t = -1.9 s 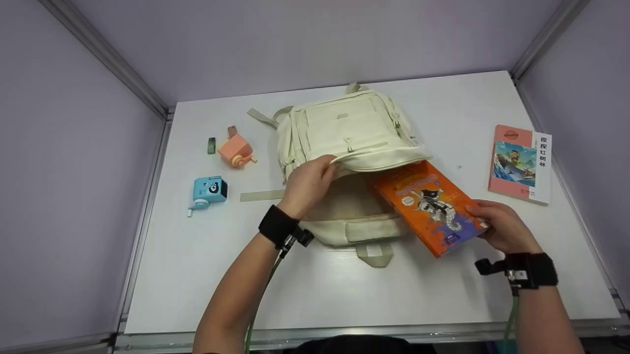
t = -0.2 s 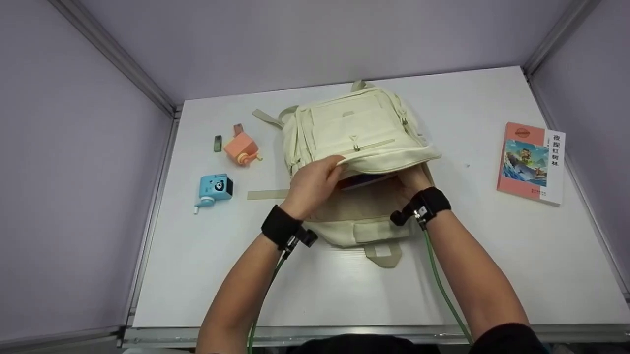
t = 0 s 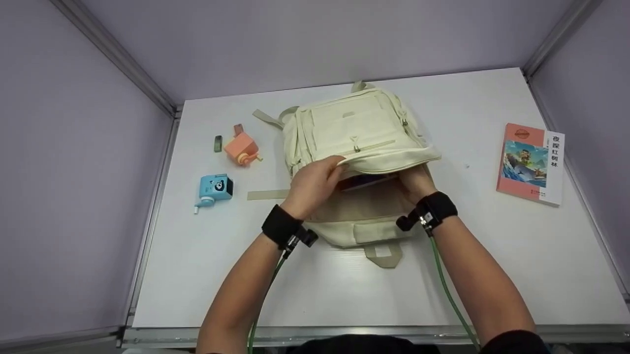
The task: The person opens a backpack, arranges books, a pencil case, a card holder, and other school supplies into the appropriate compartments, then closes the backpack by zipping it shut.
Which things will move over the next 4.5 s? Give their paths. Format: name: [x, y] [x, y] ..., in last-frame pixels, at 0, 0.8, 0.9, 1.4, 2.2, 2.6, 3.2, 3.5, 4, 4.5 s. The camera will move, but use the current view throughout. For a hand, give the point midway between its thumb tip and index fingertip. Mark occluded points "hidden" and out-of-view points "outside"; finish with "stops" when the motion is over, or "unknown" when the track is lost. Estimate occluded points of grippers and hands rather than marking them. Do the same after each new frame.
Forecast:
pink and white illustrated book: [532, 164] [532, 164] [532, 164] [530, 164] [522, 162] [497, 160] [468, 159] stops

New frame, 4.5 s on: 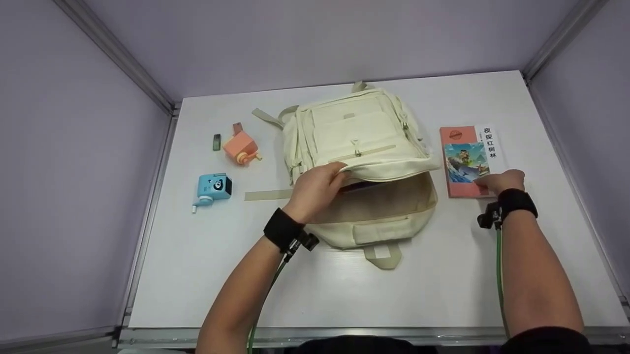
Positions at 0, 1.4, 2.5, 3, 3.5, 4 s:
pink and white illustrated book: [472, 161] [473, 194] [375, 184] [367, 182] stops
right hand: [496, 178] [500, 202] [389, 167] [378, 156] [385, 153] [407, 171]

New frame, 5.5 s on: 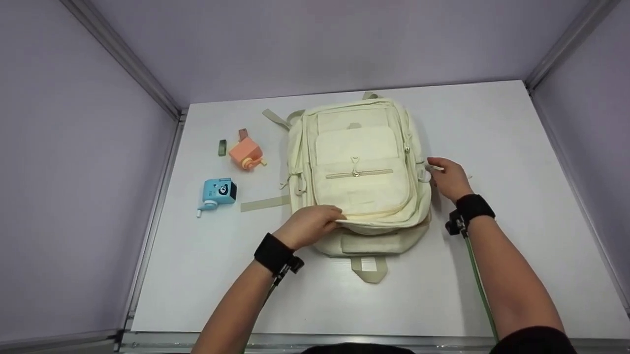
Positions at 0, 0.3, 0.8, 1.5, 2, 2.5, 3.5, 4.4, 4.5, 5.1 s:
left hand: [345, 222] [342, 229] [370, 227] [406, 217] stops
right hand: [427, 163] [422, 164] [422, 166] [422, 168] [428, 174] [430, 182] [432, 198] [434, 216] [435, 219] [428, 230]

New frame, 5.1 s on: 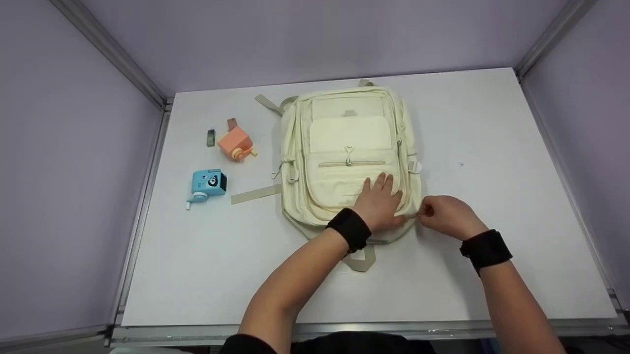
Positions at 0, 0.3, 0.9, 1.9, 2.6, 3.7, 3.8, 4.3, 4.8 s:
left hand: [403, 203] [391, 211] [370, 214] [367, 214] [366, 214] [329, 215] [327, 213] [340, 208] [348, 203]
right hand: [423, 217] [422, 216] [422, 221] [398, 227] [383, 227] [372, 229] [372, 229] [390, 222] [395, 219]

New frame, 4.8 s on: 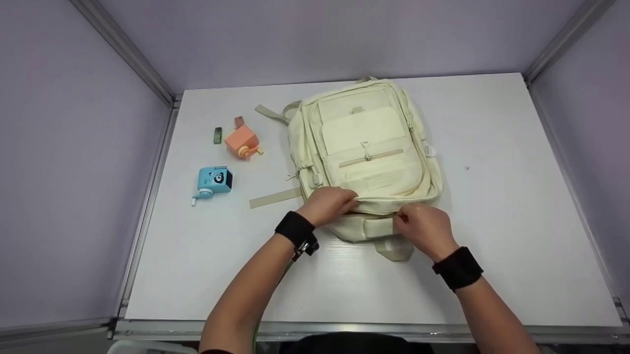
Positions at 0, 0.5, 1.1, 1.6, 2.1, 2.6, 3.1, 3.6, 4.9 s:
left hand: [353, 204] [353, 204] [352, 205] [351, 205] [334, 216] [341, 208] [340, 215] [335, 220] [318, 214]
right hand: [401, 221] [381, 221] [357, 219] [351, 219] [347, 217] [340, 211] [339, 221] [343, 202] [345, 202]

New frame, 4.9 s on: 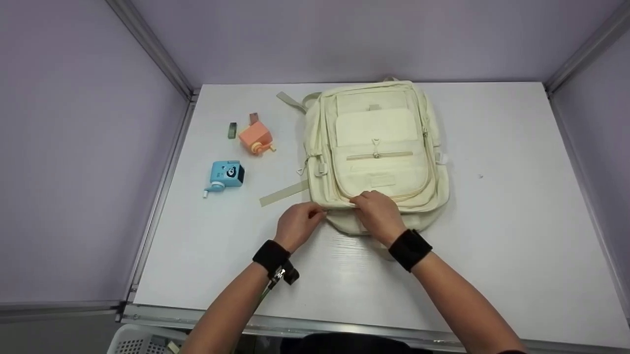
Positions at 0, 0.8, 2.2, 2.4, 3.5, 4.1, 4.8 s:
left hand: [326, 213] [310, 207] [306, 194] [305, 189] [303, 164] [303, 165] [350, 170]
right hand: [353, 204] [351, 205] [326, 201] [327, 200] [329, 200] [328, 202] [335, 212]

